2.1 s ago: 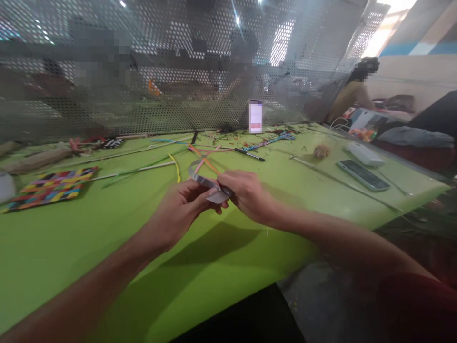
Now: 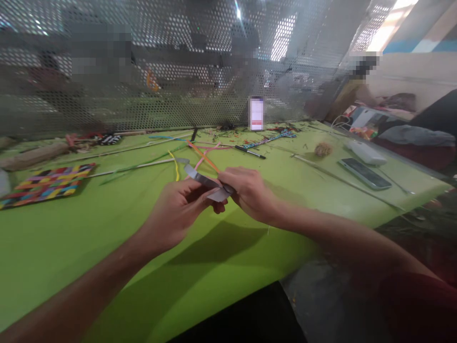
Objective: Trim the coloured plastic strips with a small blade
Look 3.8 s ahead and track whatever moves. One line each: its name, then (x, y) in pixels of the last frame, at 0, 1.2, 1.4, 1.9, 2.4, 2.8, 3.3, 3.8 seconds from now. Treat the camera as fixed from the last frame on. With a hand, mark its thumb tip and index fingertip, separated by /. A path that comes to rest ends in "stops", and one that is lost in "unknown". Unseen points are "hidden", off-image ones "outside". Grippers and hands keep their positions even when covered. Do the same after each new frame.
grey plastic strip: (193, 174) (203, 183) (196, 173) (202, 171) (235, 197) (226, 182) (218, 172) (216, 173)
small blade with orange handle: (226, 189) (229, 191) (240, 174) (239, 172) (228, 127) (311, 137) (291, 178) (275, 210)
left hand: (225, 191)/(224, 203) (232, 204)/(233, 211) (225, 193)/(225, 202) (227, 194)/(224, 202) (242, 239)/(238, 245) (225, 205)/(218, 218) (220, 190)/(211, 202) (218, 190)/(211, 199)
right hand: (217, 185)/(223, 200) (220, 187)/(230, 199) (225, 175)/(239, 183) (215, 180)/(226, 188) (224, 130)/(230, 133) (289, 148)/(315, 151) unknown

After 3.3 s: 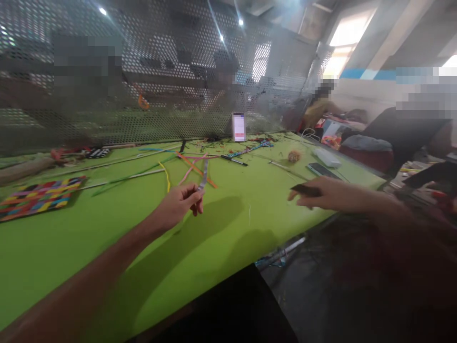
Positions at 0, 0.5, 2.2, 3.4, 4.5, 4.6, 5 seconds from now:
grey plastic strip: (204, 177) (203, 178) (205, 171) (192, 158) (183, 163) (172, 163) (161, 159)
small blade with orange handle: (265, 179) (255, 208) (352, 217) (246, 148) (218, 170) stops
left hand: (207, 193)/(199, 204) (205, 193)/(199, 201) (202, 185)/(199, 185) (159, 170)/(149, 174) (195, 171)/(196, 168) stops

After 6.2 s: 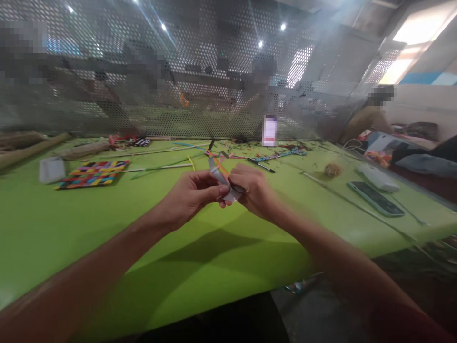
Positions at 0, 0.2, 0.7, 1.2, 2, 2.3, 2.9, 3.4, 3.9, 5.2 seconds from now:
grey plastic strip: (215, 171) (214, 170) (213, 170) (212, 170) (211, 168) (210, 167) (209, 167) (211, 168) (211, 166) (247, 191)
small blade with orange handle: (238, 191) (237, 190) (237, 191) (237, 191) (236, 191) (235, 190) (234, 189) (238, 180) (245, 173) (262, 132)
left hand: (234, 189)/(230, 189) (234, 190)/(230, 190) (234, 187)/(229, 187) (233, 188)/(230, 186) (233, 187)/(231, 185) (237, 191)/(231, 186) (239, 189)/(230, 190) (236, 186)/(231, 186) (237, 183)/(228, 187) (239, 261)/(234, 254)
right hand: (220, 188)/(230, 198) (218, 189)/(229, 198) (217, 184)/(232, 196) (219, 184)/(232, 196) (221, 182)/(232, 195) (221, 184)/(232, 195) (224, 184)/(228, 197) (229, 175)/(243, 187) (224, 177)/(232, 184) (270, 125)/(266, 123)

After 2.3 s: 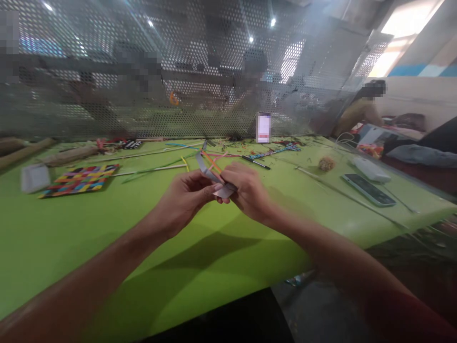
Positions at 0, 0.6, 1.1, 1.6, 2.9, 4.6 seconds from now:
grey plastic strip: (202, 167) (202, 167) (204, 168) (204, 165) (243, 189) hidden
small blade with orange handle: (231, 189) (229, 187) (233, 179) (240, 171) (256, 129) hidden
left hand: (231, 190)/(225, 185) (233, 188)/(224, 190) (231, 185)/(225, 185) (232, 182)/(223, 186) (237, 260)/(232, 253) unknown
right hand: (215, 183)/(228, 194) (218, 183)/(223, 197) (223, 174)/(238, 185) (218, 177)/(227, 183) (263, 122)/(259, 119) (331, 148)/(345, 147)

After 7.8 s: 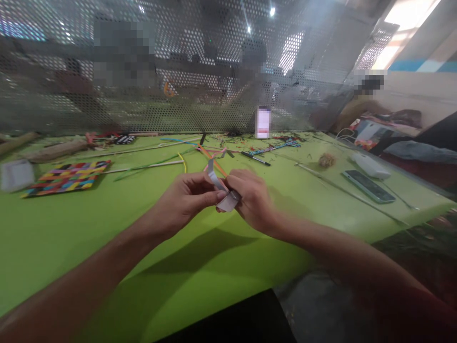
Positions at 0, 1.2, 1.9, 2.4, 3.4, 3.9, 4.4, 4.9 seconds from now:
grey plastic strip: (213, 175) (208, 166) (218, 176) (238, 187) (245, 214) (245, 214) (217, 177) (214, 175)
small blade with orange handle: (233, 196) (243, 180) (234, 177) (243, 122) hidden hidden (266, 154) (239, 197)
left hand: (230, 198)/(226, 193) (229, 187)/(223, 190) (237, 210)/(230, 211) (243, 253)/(237, 249) (229, 275)/(225, 263) (232, 271)/(226, 262) (233, 197)/(226, 201) (233, 193)/(228, 197)
right hand: (221, 188)/(228, 198) (220, 181)/(227, 189) (235, 165)/(229, 173) (245, 116)/(240, 122) (331, 148)/(341, 153) (346, 133)/(346, 138) (259, 154)/(278, 162) (226, 191)/(238, 201)

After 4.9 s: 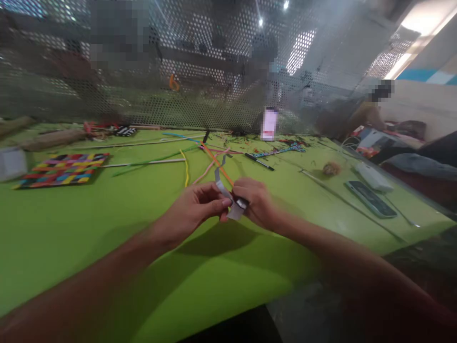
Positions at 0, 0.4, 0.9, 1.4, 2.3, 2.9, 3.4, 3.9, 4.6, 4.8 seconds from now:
small blade with orange handle: (241, 204) (240, 209) (241, 209) (240, 209) (239, 206) (237, 205) (238, 203) (250, 187) (246, 192) (247, 195)
right hand: (228, 197)/(239, 207) (225, 200)/(237, 211) (226, 201)/(236, 211) (226, 198)/(238, 210) (230, 194)/(238, 208) (231, 194)/(236, 206) (227, 197)/(236, 207) (231, 186)/(242, 198) (232, 196)/(234, 200) (231, 198)/(233, 202)

